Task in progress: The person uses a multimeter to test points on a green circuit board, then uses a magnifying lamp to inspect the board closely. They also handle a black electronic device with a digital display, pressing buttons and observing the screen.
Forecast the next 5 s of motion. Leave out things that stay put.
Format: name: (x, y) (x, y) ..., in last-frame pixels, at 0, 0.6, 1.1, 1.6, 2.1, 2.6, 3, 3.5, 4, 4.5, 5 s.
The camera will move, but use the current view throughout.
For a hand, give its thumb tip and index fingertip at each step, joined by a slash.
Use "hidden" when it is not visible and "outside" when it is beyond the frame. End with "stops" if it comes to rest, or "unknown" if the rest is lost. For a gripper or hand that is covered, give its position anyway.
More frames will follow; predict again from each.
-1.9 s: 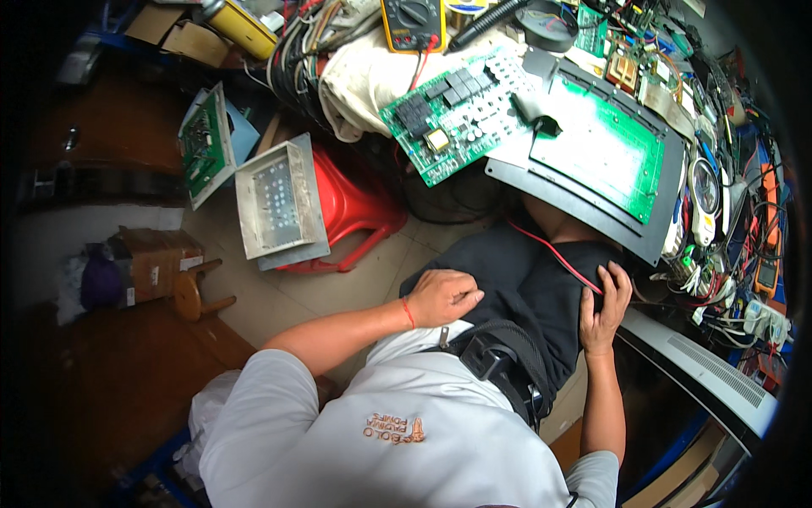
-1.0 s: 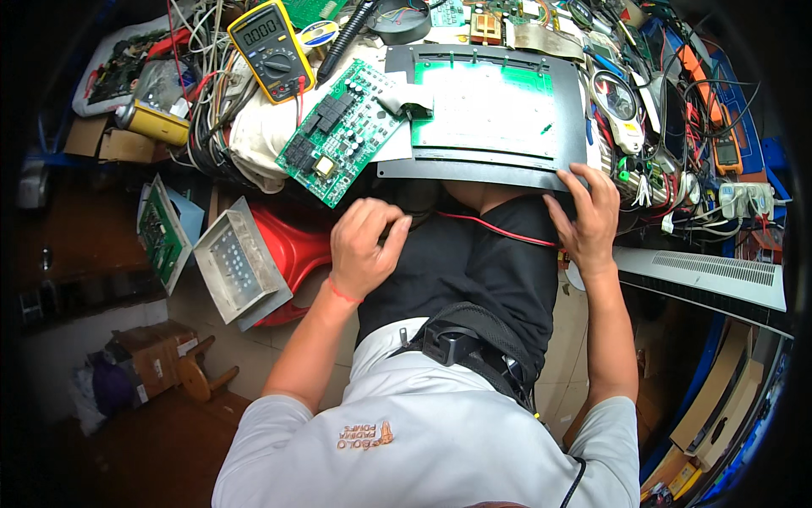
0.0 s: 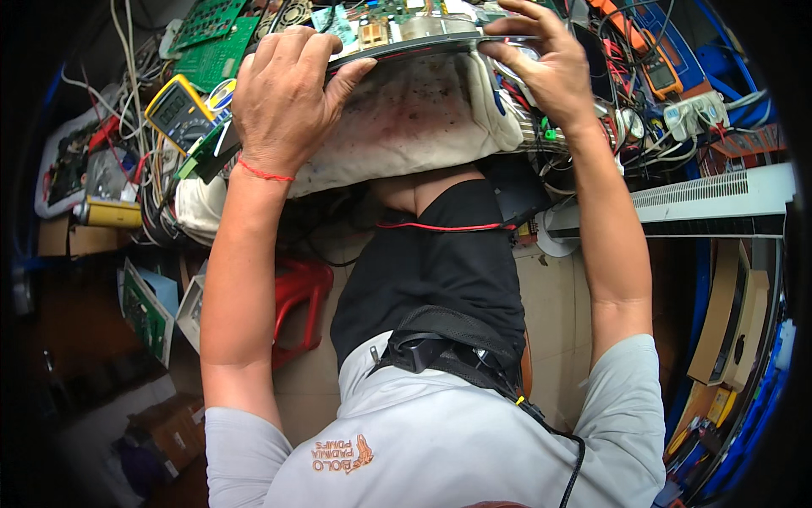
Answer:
dark control panel with digital display: (412, 48) (362, 30) (362, 30) (370, 33) (376, 31) stops
left hand: (371, 66)/(330, 43) outside outside outside stops
right hand: (483, 58)/(497, 14) (433, 46)/(459, 23) (433, 46)/(464, 27) (431, 48)/(472, 32) (440, 44)/(474, 34) stops

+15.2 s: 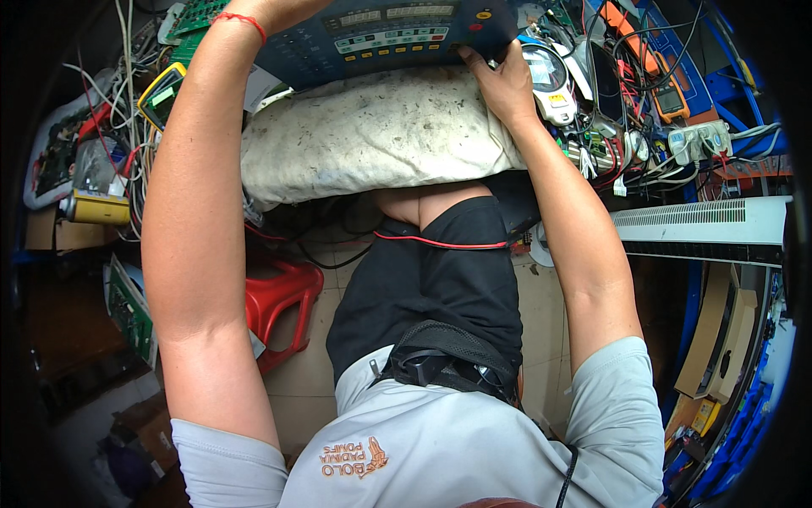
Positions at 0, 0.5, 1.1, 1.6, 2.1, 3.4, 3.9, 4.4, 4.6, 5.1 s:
dark control panel with digital display: (390, 34) (390, 34) (389, 33) (390, 34) (390, 35) (369, 25) (374, 24) (376, 25) stops

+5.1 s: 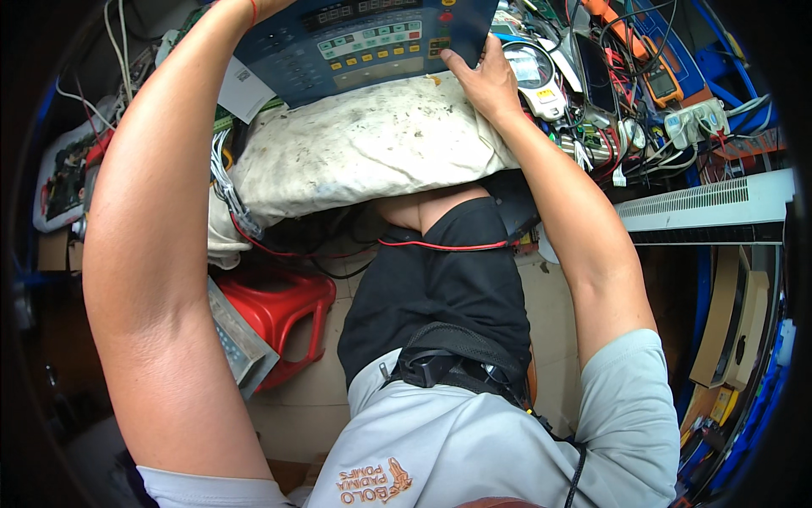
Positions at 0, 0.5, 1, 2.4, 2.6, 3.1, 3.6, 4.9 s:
dark control panel with digital display: (365, 41) (372, 36) (378, 37) (377, 37) (378, 36) (377, 41) (409, 81) (355, 158)
green circuit board with relays: (223, 124) hidden hidden hidden hidden hidden (218, 164) (253, 185)
red multimeter probe with lead: (500, 244) (500, 244) (500, 244) (500, 244) (500, 244) (500, 244) (500, 244) (462, 314)
left hand: outside outside outside outside outside outside/(319, 4) (395, 103)/(358, 33) (406, 278)/(401, 255)
right hand: (442, 54)/(477, 39) (445, 57)/(476, 38) (446, 57)/(477, 40) (447, 57)/(477, 41) (446, 57)/(477, 42) (447, 61)/(480, 45) (494, 92)/(502, 65) (446, 305)/(431, 288)

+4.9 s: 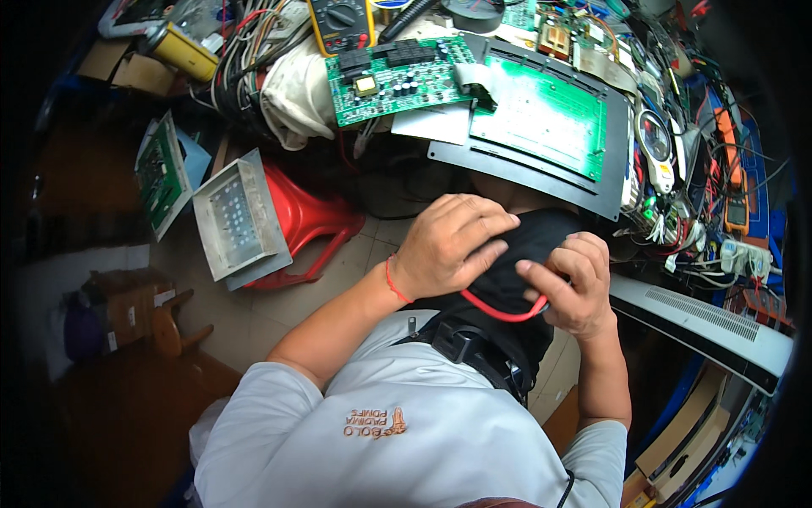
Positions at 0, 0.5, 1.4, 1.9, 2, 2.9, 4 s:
red multimeter probe with lead: (540, 302) (446, 284) (326, 91) (334, 83) (331, 80) (341, 75) (347, 84)
black multimeter probe with lead: hidden (460, 279) (411, 108) (414, 114) (416, 115) (412, 116) (400, 120)
left hand: (496, 245)/(512, 223) (448, 241)/(450, 222) (345, 79)/(345, 88) (356, 80)/(350, 90) (356, 78)/(350, 89) (367, 79)/(346, 87) (372, 91)/(353, 96)
right hand: (520, 287)/(522, 266) (450, 263)/(413, 237) (413, 117)/(415, 102) (411, 122)/(412, 106) (412, 122)/(414, 107) (405, 123)/(407, 109) (392, 131)/(393, 111)

